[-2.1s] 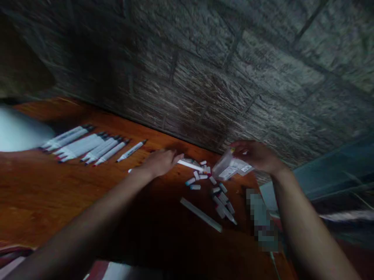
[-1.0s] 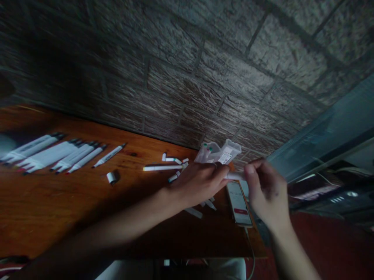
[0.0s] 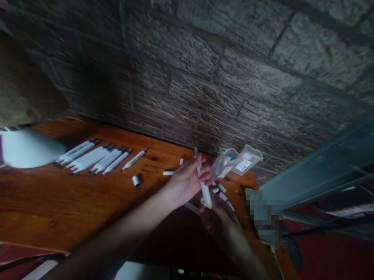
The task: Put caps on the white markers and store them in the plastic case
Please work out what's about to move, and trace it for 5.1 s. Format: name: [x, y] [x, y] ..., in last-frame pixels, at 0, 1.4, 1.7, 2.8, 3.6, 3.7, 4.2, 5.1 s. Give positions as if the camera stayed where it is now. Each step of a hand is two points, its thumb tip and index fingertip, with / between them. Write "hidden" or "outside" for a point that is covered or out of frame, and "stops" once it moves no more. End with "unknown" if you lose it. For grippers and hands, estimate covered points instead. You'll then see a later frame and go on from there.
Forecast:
white marker with green ends: [202, 177] [193, 165] [194, 167] [198, 188] [198, 192] [199, 187] [202, 176] [166, 156]
white cap with yellow end: [206, 203] hidden hidden [222, 217] stops
white cap with green end: hidden hidden hidden [227, 166] [217, 174] [214, 178] [207, 174] [160, 144]
left hand: [207, 158]/[206, 166] [196, 157]/[198, 156] [195, 158]/[198, 158] [211, 188]/[207, 189] [212, 190]/[211, 188] [211, 190]/[211, 185] [207, 179]/[206, 183] [157, 132]/[160, 154]
right hand: [213, 200]/[208, 201] [210, 201]/[209, 197] [213, 205]/[210, 199] [227, 169]/[228, 160] [217, 177]/[217, 175] [218, 175]/[217, 176] [217, 178]/[213, 168] [195, 167]/[192, 167]

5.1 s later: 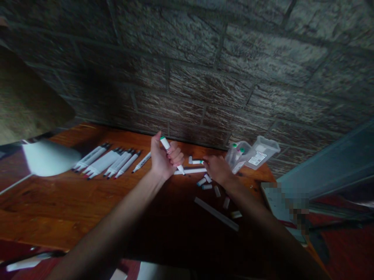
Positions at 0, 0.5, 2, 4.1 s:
white marker with green ends: [172, 155] [178, 157] [177, 146] [175, 154]
white cap with green end: [165, 142] [176, 150] [178, 136] [165, 142]
white cap with green end: [205, 162] [210, 157] [231, 161] hidden
left hand: [160, 130]/[166, 153] [177, 137]/[177, 159] [181, 142]/[184, 143] [162, 135]/[166, 148]
right hand: [205, 163]/[201, 163] [208, 160]/[206, 152] [225, 162]/[225, 159] [248, 151]/[246, 148]

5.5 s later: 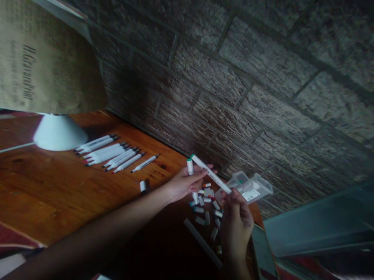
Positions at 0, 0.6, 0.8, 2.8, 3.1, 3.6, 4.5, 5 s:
white marker with green ends: [192, 177] [198, 188] [198, 184] [170, 219] [179, 191] [187, 185] [191, 194] [219, 200]
white marker with green ends: [213, 176] [210, 196] [213, 194] [193, 224] [192, 202] [195, 205] stops
white cap with green end: [190, 165] [201, 184] [200, 181] [180, 232] [187, 208] [195, 181] [177, 176] [199, 190]
white cap with green end: [229, 191] [224, 179] [227, 177] hidden [246, 246] [225, 232] [206, 213] [239, 210]
left hand: [209, 173]/[213, 169] [219, 193]/[211, 201] [218, 193]/[209, 203] [183, 227]/[194, 222] [194, 202]/[196, 197] [206, 186]/[195, 191] [180, 169]/[183, 181] [202, 182]/[204, 190]
right hand: [233, 195]/[231, 191] [215, 171]/[219, 191] [215, 172]/[218, 193] unknown

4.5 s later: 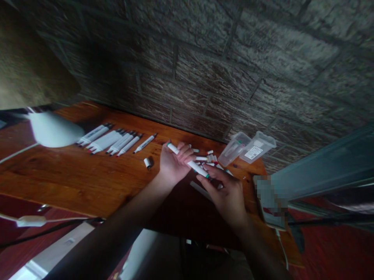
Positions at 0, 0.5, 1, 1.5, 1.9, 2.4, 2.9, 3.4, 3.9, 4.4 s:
white marker with green ends: [188, 160] [215, 160] [232, 184] [219, 186] [258, 183] [232, 170] stops
white marker with green ends: [190, 167] [190, 167] [190, 167] [190, 167] [191, 166] [189, 158] [194, 166] [202, 175] [205, 185] [203, 157]
white cap with green end: [172, 147] [195, 156] hidden hidden hidden hidden hidden hidden hidden hidden
white cap with green end: hidden hidden hidden hidden hidden hidden [224, 167] [218, 176] [214, 162] [210, 148]
white cap with green end: [205, 173] [235, 165] hidden hidden hidden hidden hidden hidden hidden hidden
left hand: [175, 141]/[177, 150] [197, 148]/[200, 155] [220, 186]/[217, 190] [218, 192]/[214, 190] [193, 169]/[190, 162] [184, 164]/[185, 159] [192, 169]/[193, 165] [196, 181]/[198, 175] [199, 189]/[206, 180] [199, 165]/[199, 173]
right hand: [200, 179]/[202, 168] [227, 167]/[226, 160] unknown

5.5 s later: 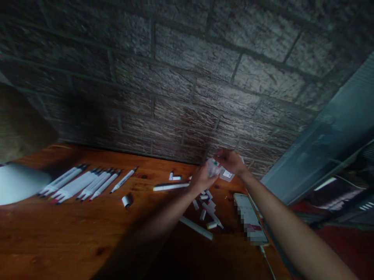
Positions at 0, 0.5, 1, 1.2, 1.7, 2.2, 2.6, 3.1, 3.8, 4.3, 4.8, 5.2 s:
white marker with yellow ends: [171, 187] [171, 187] [171, 187] [177, 187] [174, 184] [177, 173] [174, 185] [168, 191] stops
left hand: [218, 176]/[213, 163] [208, 170]/[205, 162] [180, 184]/[180, 185] [177, 187]/[177, 190] [175, 187]/[175, 186] [179, 173]/[178, 169] [178, 185]/[178, 183] [172, 192]/[168, 192] [135, 160]/[128, 168] [85, 181]/[79, 180] unknown
right hand: [215, 157]/[216, 159] [230, 165]/[227, 166] [202, 177]/[202, 179] [203, 183]/[203, 186] [196, 198]/[194, 198] [190, 206]/[190, 203] [195, 206]/[193, 205] [198, 198]/[195, 193] [202, 192]/[198, 189] [203, 191]/[200, 186] [209, 184]/[204, 181] [211, 196]/[206, 197]

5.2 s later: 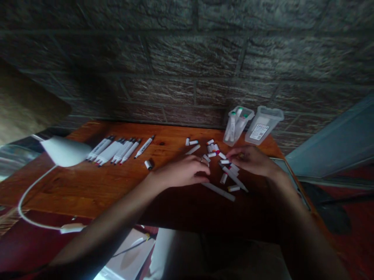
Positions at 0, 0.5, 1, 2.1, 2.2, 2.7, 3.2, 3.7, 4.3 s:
white marker with yellow ends: [188, 153] [185, 155] [195, 154] [207, 163] [207, 163] [207, 163] [250, 90] [232, 128] [232, 128]
white marker with yellow ends: [216, 189] [213, 188] [217, 159] [213, 162] [213, 162] [214, 163] [256, 93] [236, 128] [236, 128]
left hand: [206, 176]/[208, 177] [187, 158]/[187, 159] [196, 155]/[198, 151] [209, 161]/[213, 157] [209, 161]/[213, 157] [210, 164]/[218, 160] [193, 139]/[199, 143] [191, 138]/[193, 143] [197, 142]/[198, 147]
right hand: [230, 160]/[226, 161] [205, 186]/[210, 183] [218, 151]/[216, 146] [212, 150]/[212, 148] [212, 152]/[212, 147] [210, 144]/[209, 131] [266, 69]/[273, 60] [244, 114]/[244, 116] [235, 173]/[237, 177]

